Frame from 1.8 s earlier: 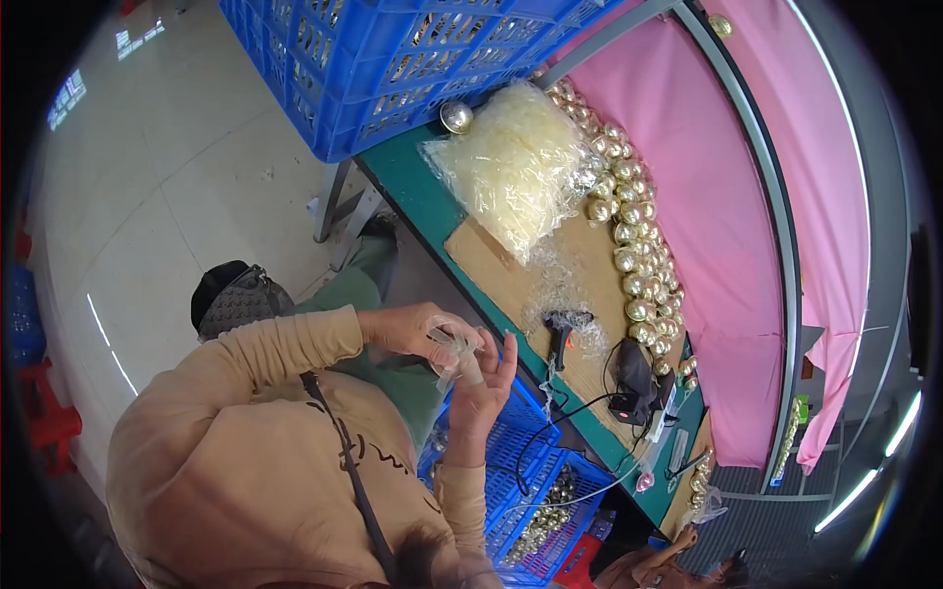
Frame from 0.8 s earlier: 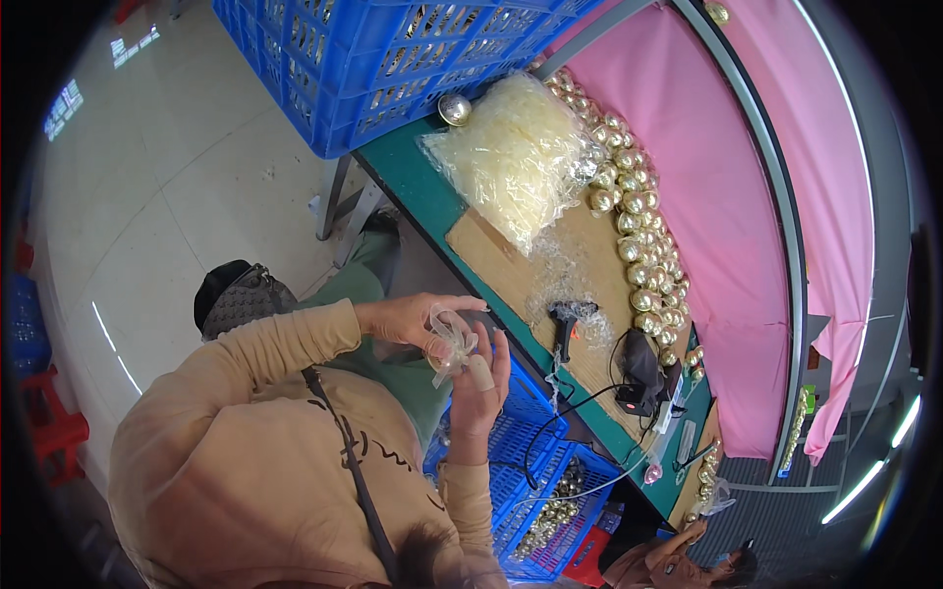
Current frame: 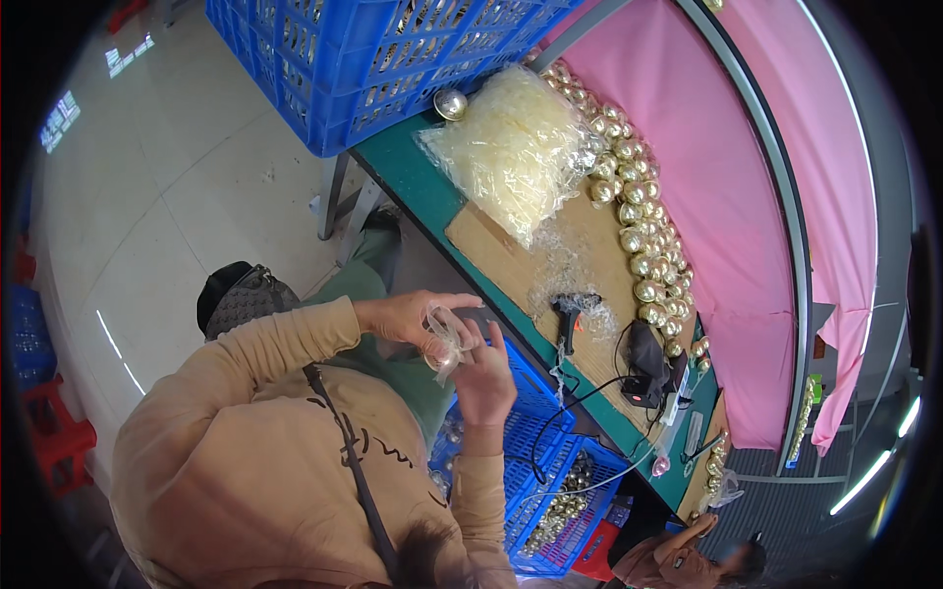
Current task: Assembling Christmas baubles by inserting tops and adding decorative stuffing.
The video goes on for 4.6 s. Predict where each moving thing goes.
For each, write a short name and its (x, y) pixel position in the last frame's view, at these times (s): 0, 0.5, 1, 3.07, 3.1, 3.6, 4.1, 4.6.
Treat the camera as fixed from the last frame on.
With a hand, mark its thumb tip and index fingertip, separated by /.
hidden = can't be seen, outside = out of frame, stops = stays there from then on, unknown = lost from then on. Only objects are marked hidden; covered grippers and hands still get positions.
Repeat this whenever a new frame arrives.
gold bauble with ribbon: (441, 355) (476, 378) hidden hidden hidden hidden hidden hidden
gold bauble with ribbon: (601, 190) (601, 190) (601, 190) (498, 320) (496, 319) (486, 326) (475, 333) (462, 334)
left hand: (457, 361)/(489, 303) (477, 383)/(502, 337) (468, 359)/(481, 344) (493, 299)/(512, 281) (493, 298)/(512, 282) (486, 289)/(502, 276) (486, 291)/(504, 279) (485, 286)/(498, 289)
right hand: (493, 355)/(503, 324) (482, 379)/(519, 356) (529, 368)/(538, 346) (525, 322)/(531, 304) (523, 323)/(528, 304) (519, 326)/(518, 309) (508, 330)/(509, 309) (495, 332)/(498, 307)

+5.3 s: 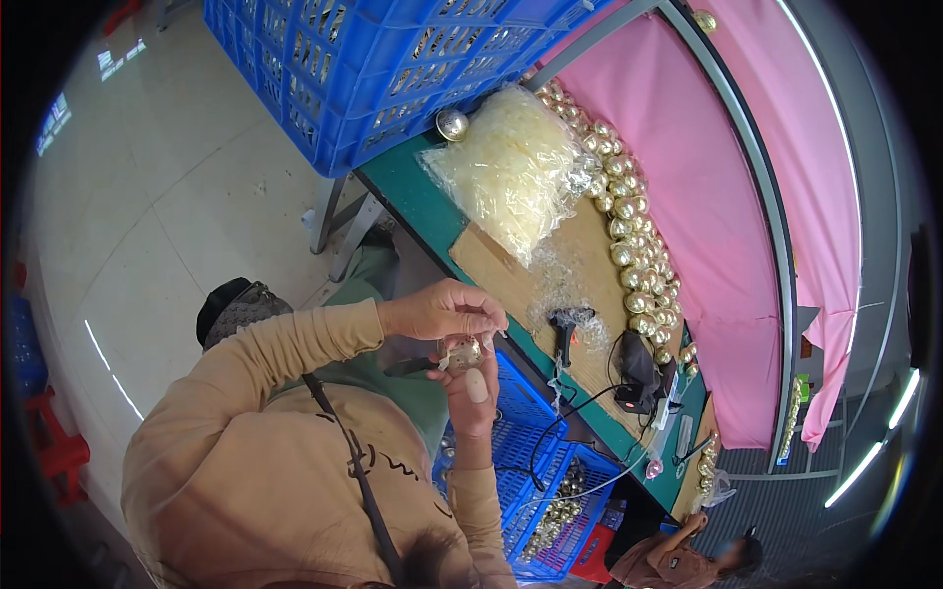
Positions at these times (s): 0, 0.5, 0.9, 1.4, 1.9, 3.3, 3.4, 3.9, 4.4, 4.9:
gold bauble with ribbon: (463, 352) (458, 354) (473, 355) (475, 350) (477, 350) (441, 367) (440, 365) (433, 367) stops
left hand: (502, 324)/(511, 330) (505, 319)/(520, 320) (447, 357)/(492, 313) (472, 379)/(513, 345) (470, 381)/(504, 321) (481, 353)/(478, 369) (482, 350)/(477, 369) (475, 354)/(469, 371) (468, 349)/(461, 369) (460, 358)/(464, 369)
right hand: (492, 365)/(489, 328) (460, 353)/(477, 336) (485, 359)/(485, 337) (485, 353)/(490, 331) (495, 352)/(498, 332) (461, 372)/(460, 346) (458, 372)/(459, 345) (452, 373)/(451, 348) stops

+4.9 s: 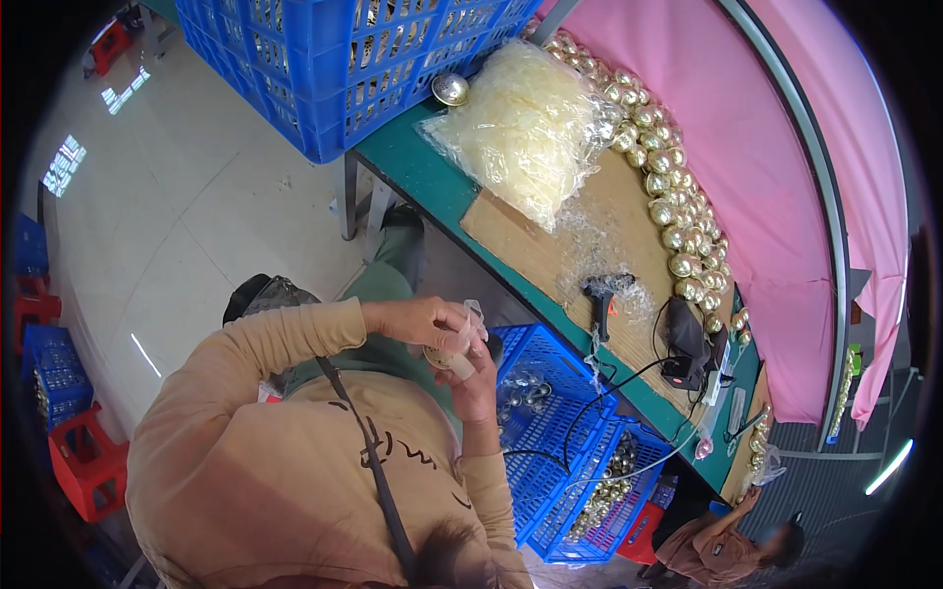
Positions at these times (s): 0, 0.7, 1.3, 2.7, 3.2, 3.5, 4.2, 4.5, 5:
gold bauble with ribbon: (445, 350) (443, 342) (448, 332) (449, 331) (449, 329) (452, 320) (460, 309) (467, 299) (470, 299)
black hot glue gun: (603, 292) (603, 292) (603, 292) (603, 292) (603, 292) (603, 292) (598, 292) (619, 316) (540, 367)
left hand: (475, 341)/(485, 351) (474, 326)/(480, 345) (473, 312)/(483, 328) (452, 310)/(478, 321) (456, 314)/(477, 322) (460, 305)/(482, 310) (483, 296)/(497, 298) (487, 280)/(502, 287) (492, 279)/(505, 288)
right hand: (468, 354)/(469, 324) (457, 351)/(465, 321) (477, 344)/(486, 312) (460, 342)/(484, 307) (462, 339)/(485, 304) (475, 338)/(492, 305) (597, 305)/(617, 311) (620, 330)/(608, 320) (526, 372)/(534, 353)

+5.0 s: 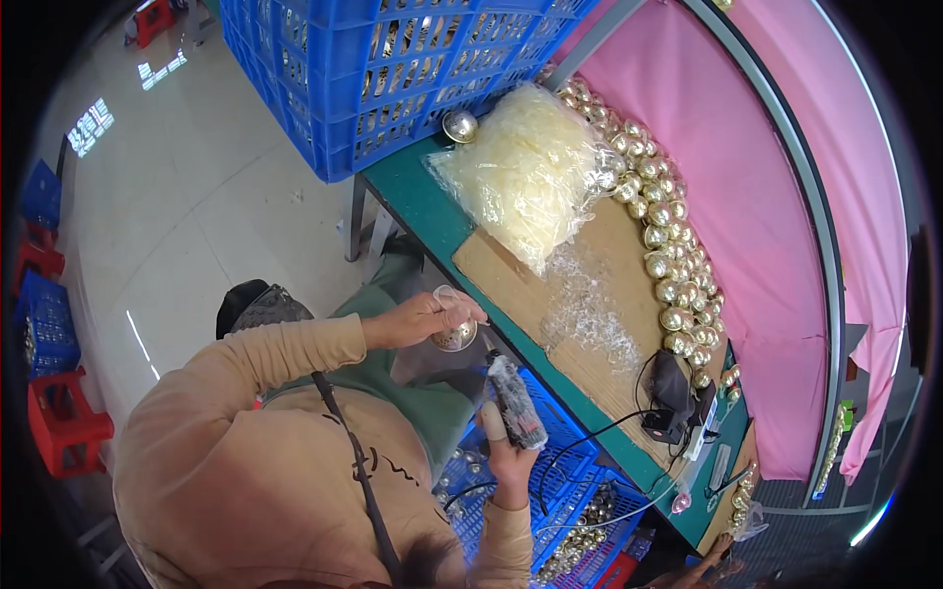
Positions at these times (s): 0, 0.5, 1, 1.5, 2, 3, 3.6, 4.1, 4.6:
gold bauble with ribbon: (454, 330) (452, 334) (450, 336) (449, 338) (445, 339) (436, 310) (421, 295) (440, 298) (449, 338)
black hot glue gun: (514, 403) (491, 403) (491, 413) (481, 410) (484, 412) (579, 333) stops
sheer ribbon bow: hidden hidden hidden hidden hidden hidden (571, 251) (583, 277) (503, 333)
left hand: (476, 313)/(490, 323) (475, 315)/(490, 327) (474, 318)/(487, 330) (473, 321)/(487, 332) (470, 324)/(485, 332) (456, 289)/(471, 300) (440, 278)/(453, 291) (458, 269)/(475, 285) (492, 319)/(503, 337)
right hand: (499, 407)/(510, 390) (477, 405)/(486, 389) (478, 411)/(489, 394) (469, 406)/(479, 400) (470, 410)/(485, 392) (577, 353)/(605, 345) (579, 249)/(583, 247) (601, 294)/(604, 290) (536, 344)/(536, 333)

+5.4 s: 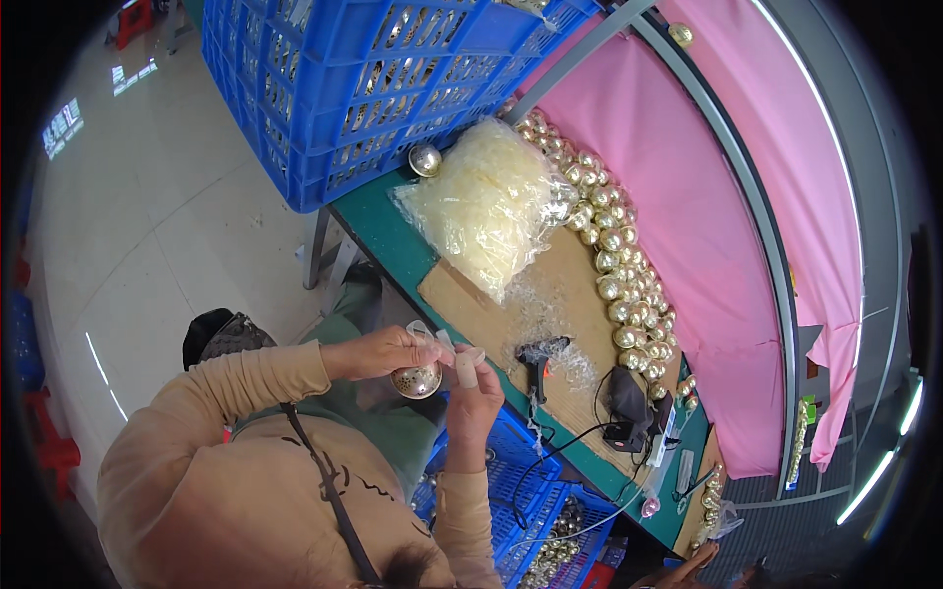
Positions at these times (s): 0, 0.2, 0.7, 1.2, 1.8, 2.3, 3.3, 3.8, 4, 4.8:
gold bauble with ribbon: (417, 377) (413, 379) (414, 380) (406, 391) (400, 396) (400, 402) (402, 395) (402, 395) (401, 394) hidden
sheer ribbon bow: (460, 353) (470, 368) (430, 386) (427, 385) (424, 380) (423, 385) (418, 381) (413, 380) (414, 379) hidden
left hand: (446, 353)/(461, 365) (443, 355)/(455, 368) (443, 362)/(455, 369) (438, 370)/(449, 378) (429, 388)/(445, 388) (413, 403)/(443, 387) (407, 400)/(438, 380) (402, 391)/(433, 381) (405, 389)/(433, 380) (413, 368)/(422, 374)
right hand: (475, 360)/(477, 349) (496, 373)/(500, 364) (447, 397)/(451, 384) (438, 393)/(445, 381) (431, 396)/(437, 388) (431, 399)/(459, 378) (394, 401)/(438, 372) (385, 398)/(436, 375) (386, 399)/(438, 376) (492, 456)/(503, 435)

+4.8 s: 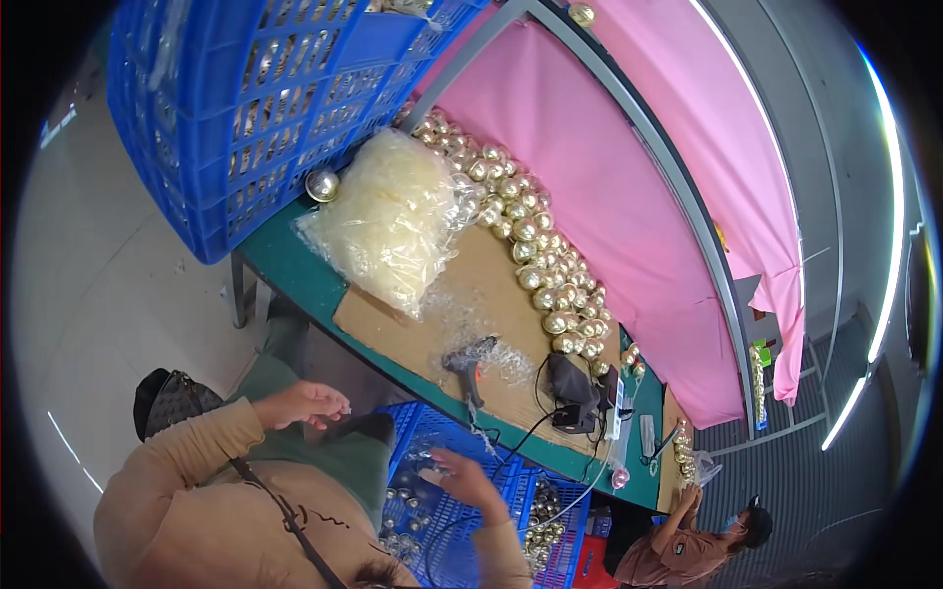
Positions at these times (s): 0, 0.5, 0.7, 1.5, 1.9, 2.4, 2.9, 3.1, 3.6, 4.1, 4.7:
gold bauble with ribbon: hidden (528, 279) (527, 273) (416, 374) (390, 399) (381, 404) (368, 415) (363, 417) (363, 421) (353, 424) (343, 430)
left hand: (347, 402)/(358, 404) (345, 388)/(354, 387) (343, 383)/(351, 381) (416, 356)/(425, 322) (395, 376)/(395, 340) (376, 372)/(394, 355) (370, 369)/(384, 365) (370, 387)/(378, 381) (354, 404)/(368, 362) (359, 379)/(369, 355) (352, 375)/(359, 351)
right hand: (446, 470)/(451, 447) (529, 283)/(550, 281) (524, 277)/(549, 275) (417, 397)/(431, 348) (402, 408)/(416, 368) (372, 424)/(398, 380) (366, 434)/(389, 387) (368, 437)/(385, 389) (377, 443)/(383, 392) (370, 449)/(373, 394) (364, 443)/(360, 400)

